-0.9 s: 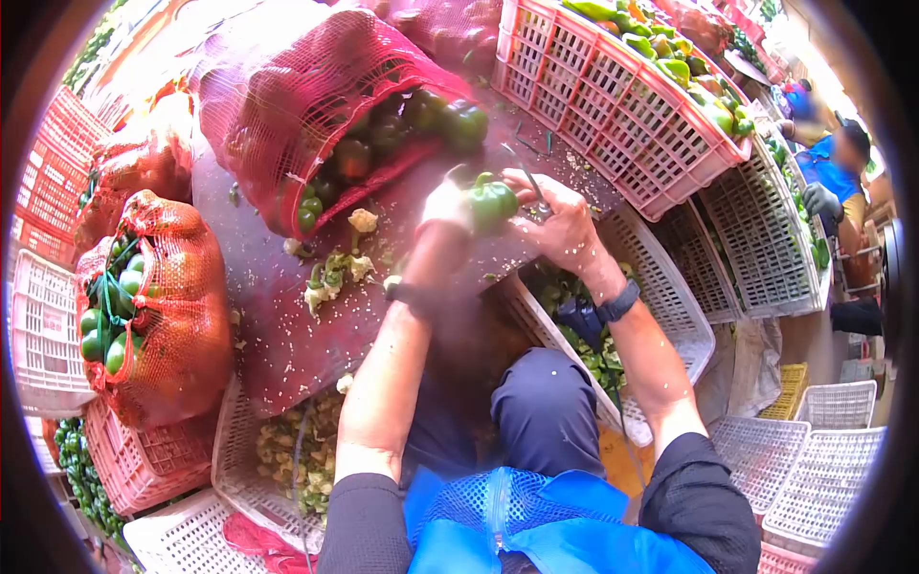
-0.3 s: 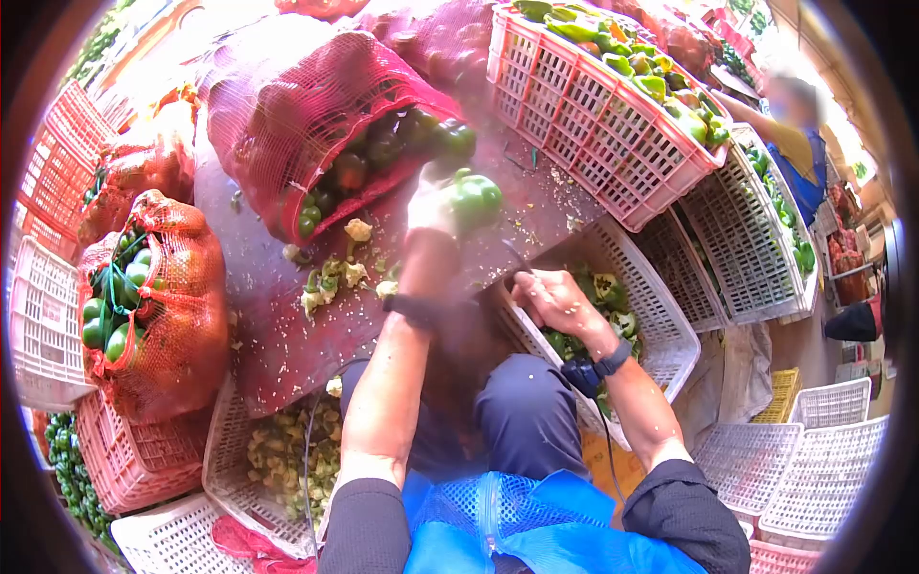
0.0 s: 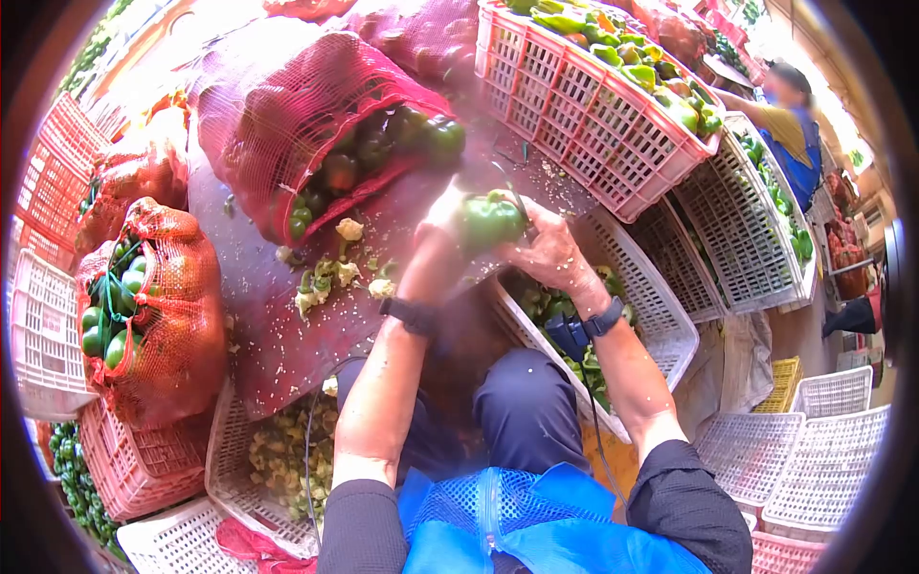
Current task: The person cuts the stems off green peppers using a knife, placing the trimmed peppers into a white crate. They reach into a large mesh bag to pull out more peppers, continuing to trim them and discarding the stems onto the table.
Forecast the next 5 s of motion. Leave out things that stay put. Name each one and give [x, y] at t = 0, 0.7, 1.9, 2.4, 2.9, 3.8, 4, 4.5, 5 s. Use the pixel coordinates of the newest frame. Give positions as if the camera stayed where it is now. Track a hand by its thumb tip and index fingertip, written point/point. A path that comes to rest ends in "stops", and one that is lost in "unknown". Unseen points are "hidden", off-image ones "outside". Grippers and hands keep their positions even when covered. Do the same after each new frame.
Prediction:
green bell pepper: [491, 221] [514, 232] [534, 241] [525, 229] [536, 244] hidden hidden hidden hidden
small curved knife: [518, 204] [544, 210] hidden hidden hidden [457, 188] [433, 189] hidden hidden
left hand: [465, 201]/[479, 196] [507, 253]/[502, 236] [507, 196]/[529, 216] [497, 210]/[506, 220] [528, 247]/[521, 243] [455, 209]/[439, 203] [421, 198]/[425, 199] [323, 233]/[326, 231] [369, 195]/[363, 174]
right hand: [494, 245]/[497, 195] [513, 252]/[513, 220] [557, 258]/[563, 235] [560, 243]/[571, 234] [588, 230]/[596, 229] [451, 225]/[457, 205] [428, 227]/[436, 211] [503, 245]/[515, 225] [429, 157]/[452, 117]

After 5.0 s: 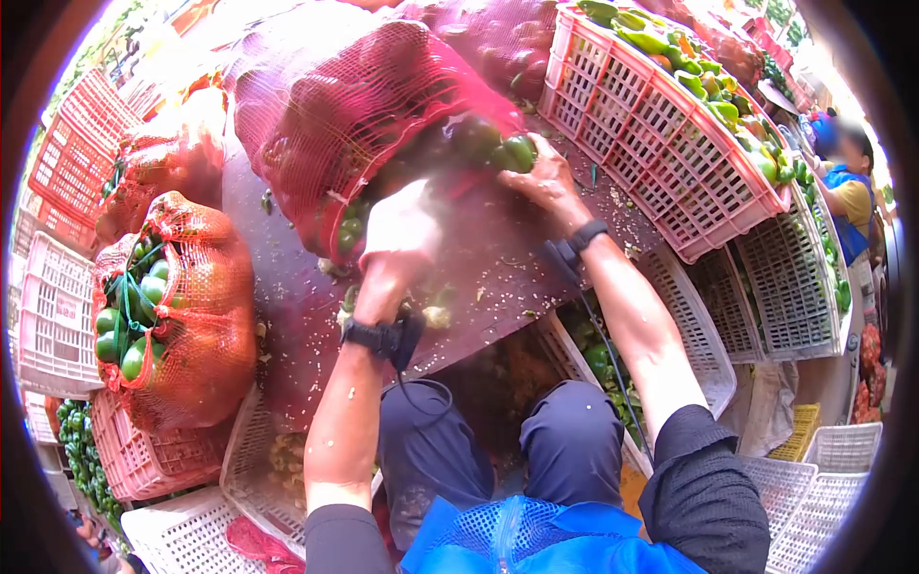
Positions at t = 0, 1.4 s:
green bell pepper: [515, 154] [508, 192]
left hand: [432, 213]/[428, 189] [514, 198]/[509, 185]
right hand: [500, 175]/[526, 132] [524, 212]/[516, 165]

